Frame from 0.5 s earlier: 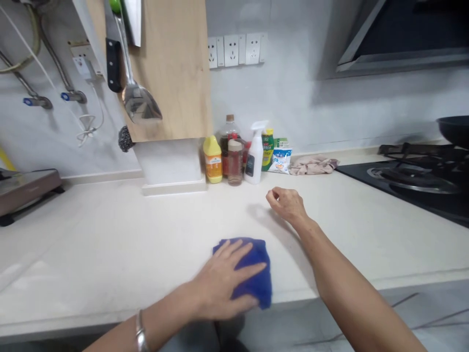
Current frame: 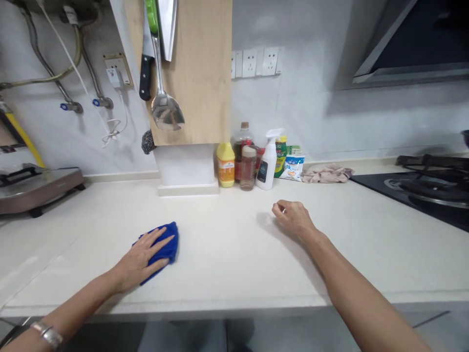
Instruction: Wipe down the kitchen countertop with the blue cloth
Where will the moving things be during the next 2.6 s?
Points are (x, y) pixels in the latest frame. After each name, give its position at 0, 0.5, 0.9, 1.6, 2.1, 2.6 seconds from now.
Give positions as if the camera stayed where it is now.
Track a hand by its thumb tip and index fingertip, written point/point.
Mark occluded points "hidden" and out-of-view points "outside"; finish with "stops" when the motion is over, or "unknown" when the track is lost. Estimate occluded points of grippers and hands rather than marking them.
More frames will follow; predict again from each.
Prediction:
blue cloth: (160, 248) (181, 208) (235, 200) (248, 263) (263, 260) (245, 261)
left hand: (167, 260)/(175, 238) (193, 215)/(188, 205) (248, 209)/(242, 197) (254, 289)/(260, 251) (145, 268)/(146, 274) (136, 272)/(137, 278)
right hand: (275, 207)/(277, 216) (269, 207)/(269, 214) (271, 202)/(272, 207) (251, 221)/(245, 221) (264, 267)/(256, 241) (247, 274)/(235, 248)

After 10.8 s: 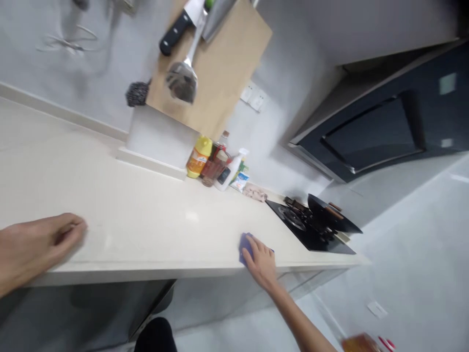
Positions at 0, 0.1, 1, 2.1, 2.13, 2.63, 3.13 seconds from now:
blue cloth: (251, 250) (236, 250) (10, 251) (10, 256) (22, 259) outside outside
right hand: (246, 249)/(246, 237) (230, 249)/(231, 235) outside outside outside outside unknown

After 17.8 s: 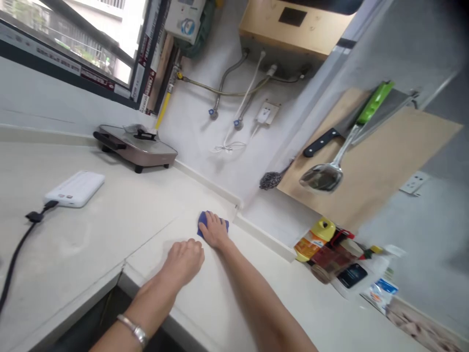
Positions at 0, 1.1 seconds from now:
blue cloth: (210, 226) (191, 286)
left hand: (201, 249)/(197, 252) (157, 240)/(154, 249)
right hand: (201, 223)/(206, 212) (190, 310)/(175, 272)

